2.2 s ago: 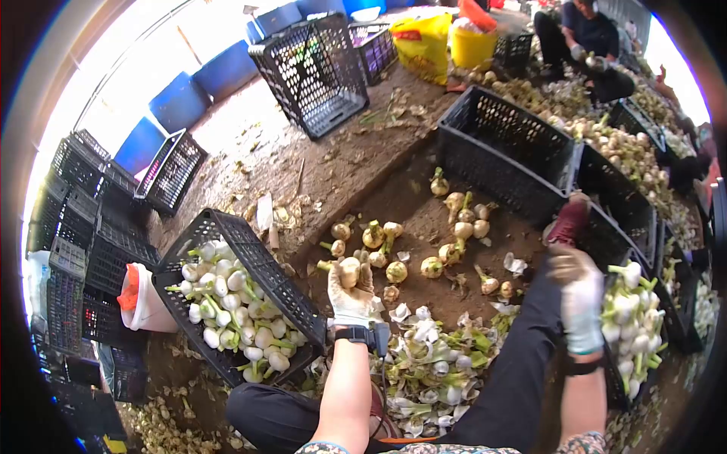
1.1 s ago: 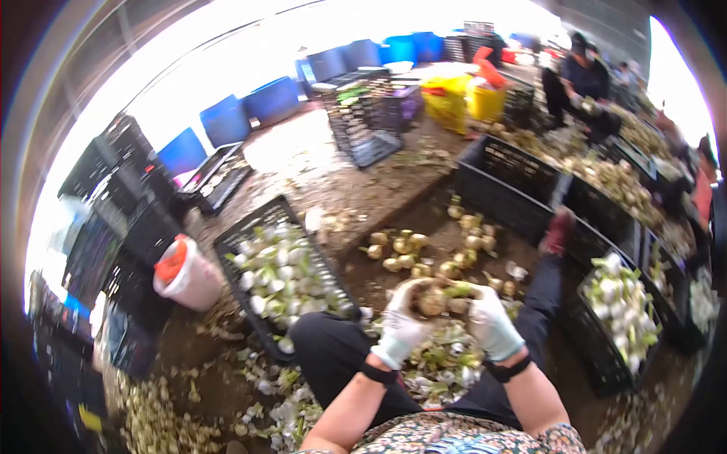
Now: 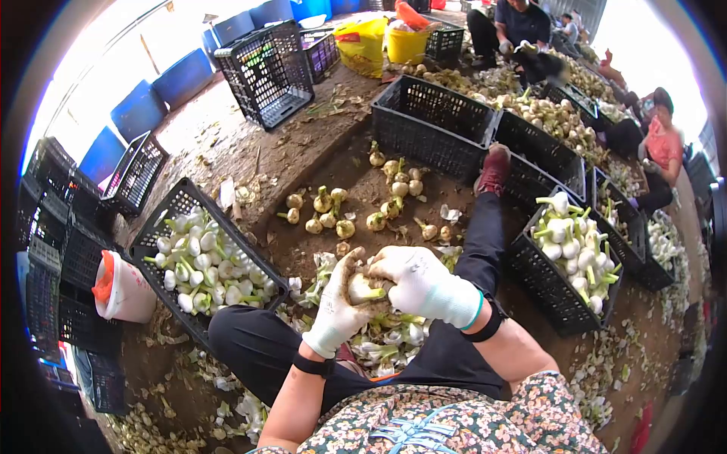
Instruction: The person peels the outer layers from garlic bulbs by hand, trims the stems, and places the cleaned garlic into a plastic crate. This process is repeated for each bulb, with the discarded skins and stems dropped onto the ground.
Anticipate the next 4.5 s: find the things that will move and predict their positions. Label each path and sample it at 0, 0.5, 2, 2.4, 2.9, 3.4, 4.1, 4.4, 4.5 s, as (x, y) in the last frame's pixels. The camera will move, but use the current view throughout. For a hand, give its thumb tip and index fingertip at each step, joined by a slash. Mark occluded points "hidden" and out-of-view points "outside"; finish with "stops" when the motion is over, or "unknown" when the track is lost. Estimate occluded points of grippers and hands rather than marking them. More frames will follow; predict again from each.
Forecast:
garlic bulb with green stem: (362, 288) (367, 268) (591, 239) hidden hidden hidden hidden hidden hidden
garlic bulb with green stem: (323, 202) (323, 202) (320, 201) (356, 174) (413, 232) (393, 257) (380, 263) (375, 267) (373, 267)
left hand: (389, 304)/(362, 249) (383, 277)/(356, 250) (328, 199)/(317, 192) (340, 168)/(345, 164) (427, 255)/(408, 198) (411, 280)/(394, 234) (393, 277)/(377, 242) (391, 288)/(371, 241) (390, 287)/(369, 243)
right hand: (384, 285)/(374, 274) (388, 268)/(391, 253) (595, 240)/(599, 230) (435, 173)/(432, 159) (435, 231)/(429, 220) (419, 263)/(412, 246) (424, 262)/(417, 251) (425, 249)/(438, 219) (432, 244)/(437, 215)

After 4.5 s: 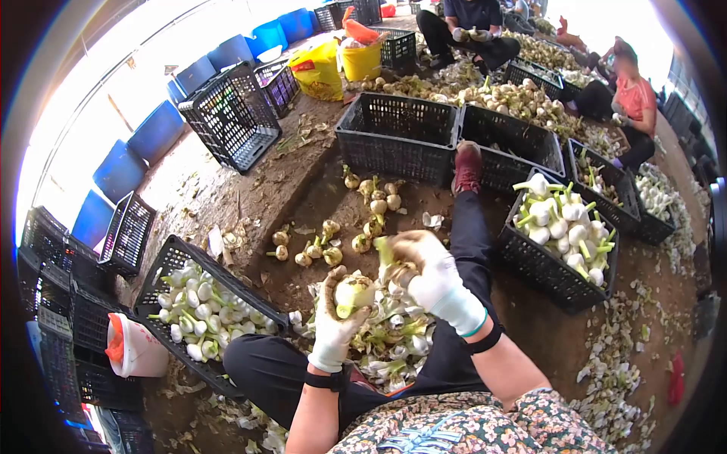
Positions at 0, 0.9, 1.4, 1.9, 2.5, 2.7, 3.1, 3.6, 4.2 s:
garlic bulb with green stem: (353, 293) (361, 297) (367, 292) (364, 287) (331, 285) (363, 288) (344, 279) (606, 220) hidden
left hand: (369, 310)/(344, 271) (354, 294)/(349, 281) (335, 299)/(340, 279) (320, 279)/(342, 275) (298, 271)/(319, 264) (319, 269)/(346, 268) (310, 263)/(323, 261) (392, 248)/(378, 240) (369, 196)/(362, 197)
right hand: (401, 262)/(401, 232) (387, 283)/(388, 274) (397, 281)/(392, 278) (371, 303)/(375, 293) (403, 296)/(406, 275) (378, 298)/(374, 274) (398, 324)/(389, 306) (595, 223)/(602, 211) (559, 235)/(566, 224)

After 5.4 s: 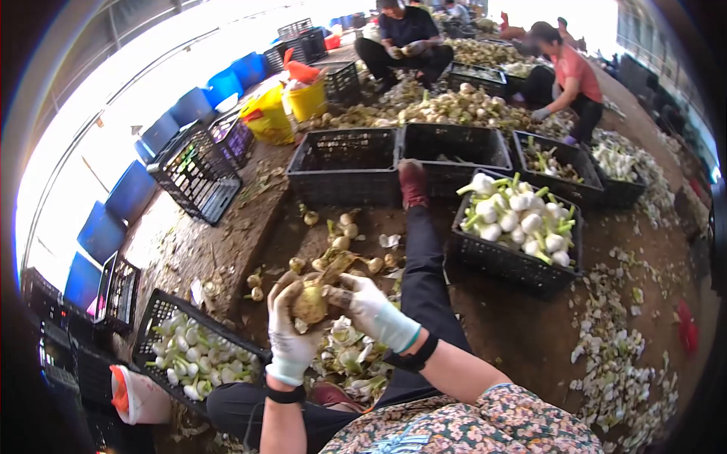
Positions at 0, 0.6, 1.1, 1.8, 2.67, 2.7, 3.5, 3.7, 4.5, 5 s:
garlic bulb with long green stem: (309, 301) (294, 332) (312, 323) (305, 339) (290, 325) (293, 325) (304, 326) (308, 323) (311, 309) (300, 306)
left hand: (326, 318)/(298, 285) (305, 354)/(277, 312) (313, 325)/(299, 312) (327, 347)/(292, 312) (290, 327)/(277, 317) (294, 326)/(280, 316) (280, 328)/(283, 315) (295, 324)/(290, 312) (303, 316)/(298, 309) (281, 315)/(280, 305)
right hand: (325, 290)/(316, 278) (322, 325)/(307, 309) (349, 322)/(330, 309) (324, 334)/(320, 325) (319, 321)/(319, 308) (315, 325)/(314, 312) (331, 312)/(333, 306) (320, 322)/(322, 310) (325, 306)/(327, 299) (330, 304)/(330, 301)

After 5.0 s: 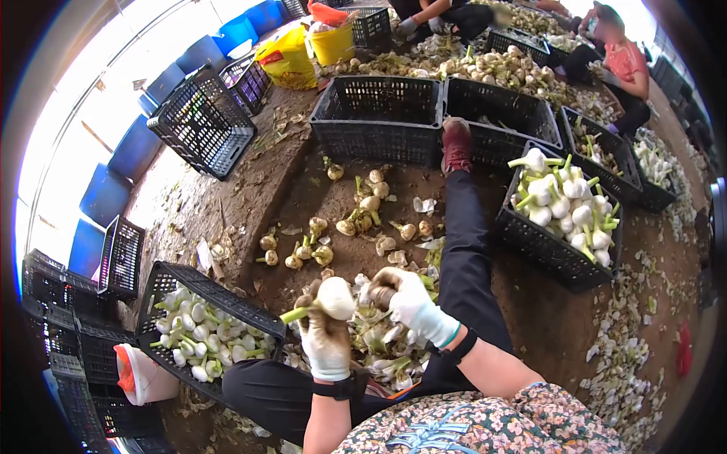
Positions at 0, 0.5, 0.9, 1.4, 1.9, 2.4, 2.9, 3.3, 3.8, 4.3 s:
garlic bulb with long green stem: (334, 299) (360, 285) (363, 256) (598, 200) hidden hidden hidden hidden hidden hidden
large garlic bulb with stem: (370, 203) (370, 203) (370, 203) (371, 199) (373, 207) (375, 267) (340, 316) (353, 322) (342, 335) (338, 317)
left hand: (310, 311)/(308, 297) (341, 295)/(335, 282) (328, 266)/(328, 249) (381, 200)/(367, 191) (371, 201)/(367, 191) (394, 294)/(357, 264) (335, 341)/(312, 299) (370, 343)/(342, 306) (368, 357)/(328, 309) (354, 334)/(320, 306)
right hand: (370, 294)/(370, 289) (373, 288)/(374, 281) (415, 248)/(402, 240) (573, 177)/(578, 171) (417, 218)/(412, 208) (401, 263)/(391, 240) (380, 317)/(369, 300) (400, 327)/(375, 313) (371, 332)/(360, 313) (365, 320)/(361, 305)

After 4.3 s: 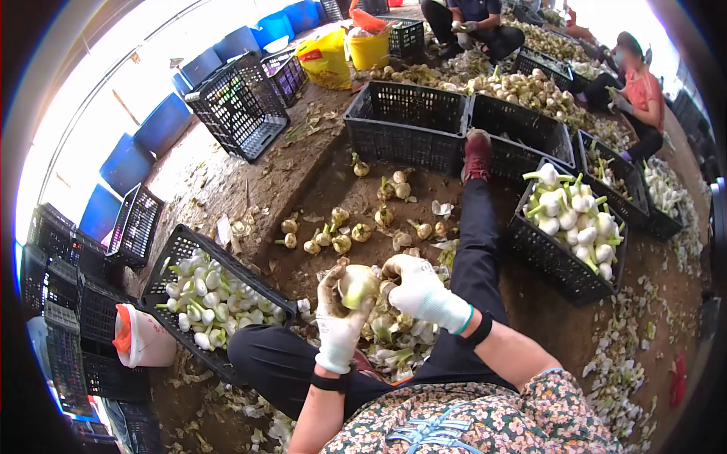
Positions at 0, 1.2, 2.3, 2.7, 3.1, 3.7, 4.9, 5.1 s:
large garlic bulb with stem: (358, 286) (600, 228) hidden hidden hidden hidden hidden hidden
garlic bulb with green stem: (384, 216) (384, 216) (385, 260) (360, 258) (363, 267) (347, 263) (359, 307) (363, 306)
left hand: (373, 299)/(344, 272) (373, 252)/(360, 244) (410, 278)/(386, 237) (366, 277)/(351, 240) (394, 289)/(365, 255) (394, 292)/(352, 249) (353, 304)/(359, 294) (370, 306)/(350, 287)
right hand: (384, 289)/(382, 276) (594, 227)/(601, 213) (401, 249)/(398, 235) (402, 267)/(393, 252) (404, 272)/(395, 260) (396, 270)/(386, 250) (394, 304)/(374, 289) (389, 296)/(376, 286)

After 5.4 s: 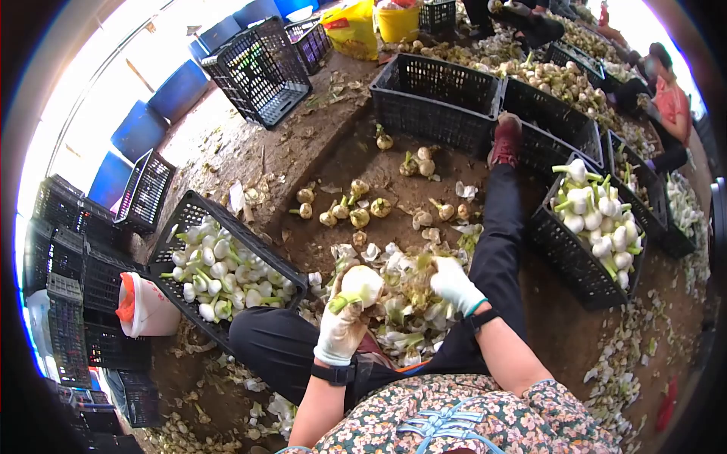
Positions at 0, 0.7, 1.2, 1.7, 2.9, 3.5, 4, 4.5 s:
garlic bulb with green stem: (361, 285) (368, 286) (372, 302) (358, 301) (370, 287) (366, 283) stops
left hand: (359, 305)/(352, 265) (394, 305)/(355, 267) (363, 296)/(369, 276) (371, 318)/(351, 275) (370, 293)/(360, 283) (361, 287)/(353, 273) (354, 283)/(346, 273) (350, 285)/(346, 275)
right hand: (429, 275)/(427, 266) (382, 295)/(380, 273) (411, 289)/(385, 279) (424, 258)/(423, 247) (398, 286)/(399, 271) (385, 293)/(385, 281) (380, 299)/(380, 291) (378, 301)/(379, 291)

